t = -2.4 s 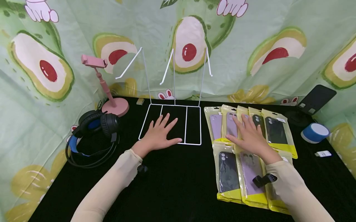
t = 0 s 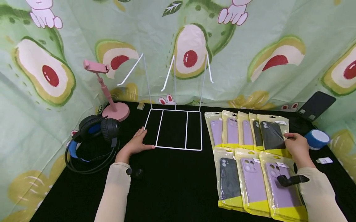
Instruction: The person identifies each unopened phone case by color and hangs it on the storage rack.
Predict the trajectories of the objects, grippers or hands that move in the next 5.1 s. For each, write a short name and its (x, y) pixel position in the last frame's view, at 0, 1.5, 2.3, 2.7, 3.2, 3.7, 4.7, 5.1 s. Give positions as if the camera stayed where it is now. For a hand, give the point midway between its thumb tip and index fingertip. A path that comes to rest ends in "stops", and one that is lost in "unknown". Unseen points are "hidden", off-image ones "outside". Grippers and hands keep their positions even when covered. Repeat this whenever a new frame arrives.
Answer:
black phone case in yellow packet: (274, 136) (189, 124) (176, 115) (177, 98) (177, 88) (174, 83) stops
right hand: (284, 138) (210, 126) (192, 117) (190, 101) (193, 94) (210, 108) (271, 127) (275, 131)

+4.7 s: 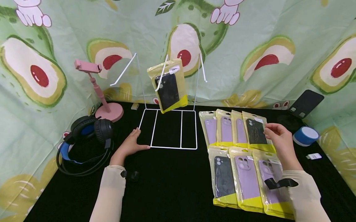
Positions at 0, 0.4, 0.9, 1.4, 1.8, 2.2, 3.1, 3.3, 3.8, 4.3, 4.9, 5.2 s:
black phone case in yellow packet: (257, 132) (257, 132) (257, 132) (257, 132) (256, 131) (253, 132) (261, 111) (252, 109) (192, 119) (166, 122) (168, 98) (170, 94)
right hand: (264, 125) (267, 129) (266, 132) (261, 133) (260, 132) (261, 134) (272, 114) (264, 112) (210, 120) (183, 121) (181, 99) (183, 98)

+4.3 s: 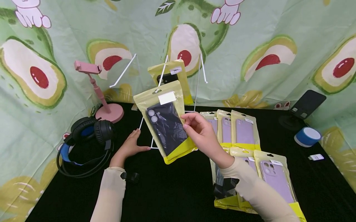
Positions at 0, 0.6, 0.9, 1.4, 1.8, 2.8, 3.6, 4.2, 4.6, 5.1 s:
black phone case in yellow packet: (166, 124) (168, 100) (170, 95) (166, 90) stops
purple phone case in yellow packet: (245, 131) (245, 131) (245, 131) (245, 131) (245, 131) (245, 131) (244, 131) (246, 125) (245, 112) (231, 115)
right hand: (184, 122) (181, 100) (183, 98) (204, 114) (221, 122) (257, 131) (248, 133) (256, 125) (257, 116) (248, 118)

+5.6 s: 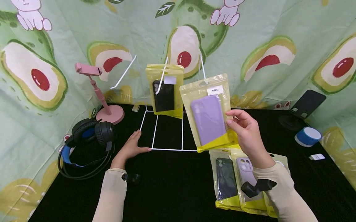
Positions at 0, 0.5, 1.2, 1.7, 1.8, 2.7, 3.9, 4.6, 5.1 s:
purple phone case in yellow packet: (208, 115) (207, 96) (199, 81) stops
purple phone case in yellow packet: (228, 131) (228, 131) (228, 131) (228, 131) (228, 131) (230, 131) (238, 122) (243, 111) (228, 111)
right hand: (226, 117) (221, 99) (224, 101) (239, 124) (241, 127) (235, 130) (248, 122) (256, 112) (244, 114)

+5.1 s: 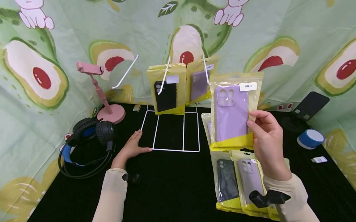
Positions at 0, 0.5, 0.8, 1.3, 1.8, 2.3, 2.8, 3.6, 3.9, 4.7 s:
purple phone case in yellow packet: (233, 113) (234, 112) (215, 117) (209, 108) (207, 92) (203, 86) stops
purple phone case in yellow packet: (208, 131) (208, 131) (208, 131) (208, 131) (208, 131) (208, 131) (208, 131) (218, 132) (217, 133) (257, 111)
right hand: (247, 115) (245, 117) (231, 118) (223, 108) (218, 96) (227, 105) (235, 116) (224, 130) (224, 131) (258, 115)

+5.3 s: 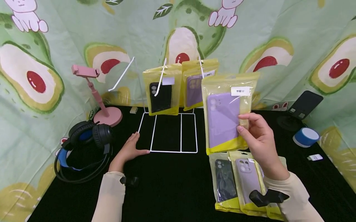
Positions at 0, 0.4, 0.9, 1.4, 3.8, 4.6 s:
purple phone case in yellow packet: (225, 115) (209, 119) (207, 112) (202, 101) (199, 90) (199, 90)
purple phone case in yellow packet: hidden hidden hidden hidden (275, 184) (270, 163)
right hand: (237, 121) (221, 123) (216, 115) (211, 104) (273, 169) (274, 142)

